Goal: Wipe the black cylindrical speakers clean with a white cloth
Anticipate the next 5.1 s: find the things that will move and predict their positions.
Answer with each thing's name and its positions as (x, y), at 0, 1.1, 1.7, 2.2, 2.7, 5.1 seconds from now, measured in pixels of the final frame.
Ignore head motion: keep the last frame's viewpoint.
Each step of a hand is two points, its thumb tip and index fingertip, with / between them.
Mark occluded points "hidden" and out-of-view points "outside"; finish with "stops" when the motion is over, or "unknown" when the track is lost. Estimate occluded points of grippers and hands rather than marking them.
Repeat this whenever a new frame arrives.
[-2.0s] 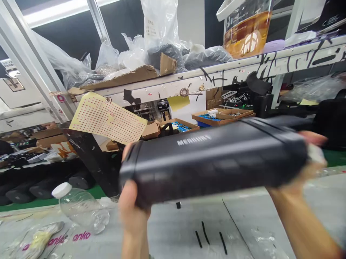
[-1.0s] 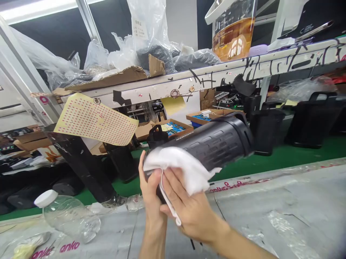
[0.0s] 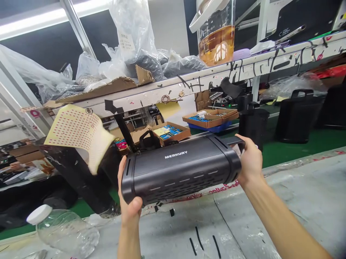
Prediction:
black cylindrical speaker with handle: (181, 169) (188, 164) (175, 166) (175, 168) (179, 167) (183, 167)
white cloth: hidden (183, 184) (236, 144) (230, 158) (225, 171) hidden
left hand: (139, 189)/(124, 158) (148, 172)/(136, 159) (135, 170)/(126, 160) (127, 173)/(126, 160) (153, 198)/(128, 158) (139, 178)/(137, 156)

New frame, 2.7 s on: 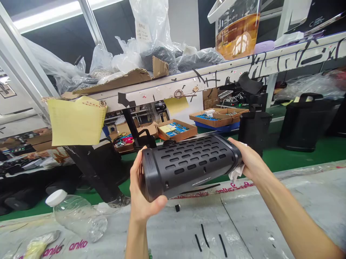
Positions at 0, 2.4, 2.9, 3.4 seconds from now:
black cylindrical speaker with handle: (190, 164) (194, 164) (204, 162) (220, 170)
white cloth: (237, 171) hidden (261, 145) hidden
left hand: (166, 191)/(141, 151) (152, 171)/(148, 150) (149, 158)/(154, 151) (150, 160)/(165, 159)
right hand: (227, 139)/(224, 143) (225, 141)/(229, 155) (253, 133)/(249, 148) outside/(290, 152)

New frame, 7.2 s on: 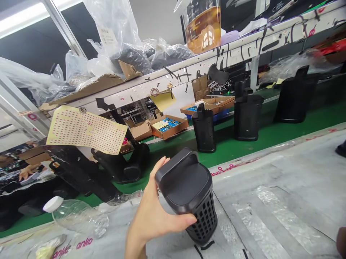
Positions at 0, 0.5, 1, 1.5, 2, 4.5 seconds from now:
black cylindrical speaker with handle: (189, 198) (188, 197) (182, 201) (186, 198) (196, 196) (178, 171)
white cloth: hidden (234, 140) (168, 159) (231, 136) (213, 154) (217, 174)
left hand: (192, 218)/(161, 159) (193, 220)/(154, 157) (196, 223)/(152, 154) (196, 224)/(153, 155) (220, 214)/(157, 159) (134, 162)/(143, 161)

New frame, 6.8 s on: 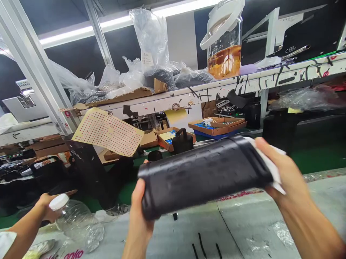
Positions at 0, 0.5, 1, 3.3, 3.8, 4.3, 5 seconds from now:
black cylindrical speaker with handle: (204, 176) (189, 173) (181, 171) (211, 197) (216, 201) (214, 200) (212, 199)
white cloth: hidden hidden (242, 151) (262, 217) (193, 187) (184, 195) (196, 202)
left hand: (142, 172)/(151, 165) (135, 172)/(143, 163) (127, 180)/(136, 167) (182, 211)/(172, 172) (188, 225)/(179, 176) unknown

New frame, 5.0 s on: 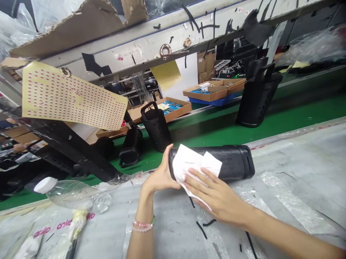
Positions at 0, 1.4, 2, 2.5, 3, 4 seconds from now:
black cylindrical speaker with handle: (212, 163) (221, 168) (223, 175) (218, 173) (218, 167) (223, 176)
white cloth: (194, 167) (268, 168) (194, 175) (276, 169) (277, 167) (234, 163)
left hand: (184, 187)/(172, 145) (188, 192)/(175, 148) (190, 196)/(181, 149) (187, 189)/(178, 147) unknown
right hand: (195, 193)/(182, 182) (271, 147)/(267, 156) (189, 204)/(180, 179) (275, 150)/(277, 168) (268, 162)/(263, 172) (220, 178)/(214, 157)

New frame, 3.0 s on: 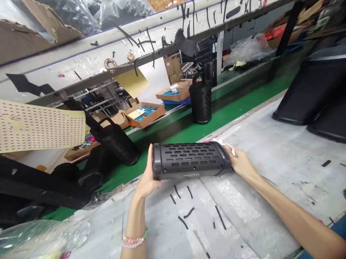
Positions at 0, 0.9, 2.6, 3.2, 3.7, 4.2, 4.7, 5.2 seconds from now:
black cylindrical speaker with handle: (190, 160) (191, 168) (188, 168) (193, 170) (190, 172) (171, 141) (158, 143) (148, 149)
white cloth: (229, 149) (194, 155) hidden (168, 169) (247, 166) (214, 114) (200, 105) (190, 123)
right hand: (223, 147)/(222, 156) (185, 171)/(180, 153) unknown

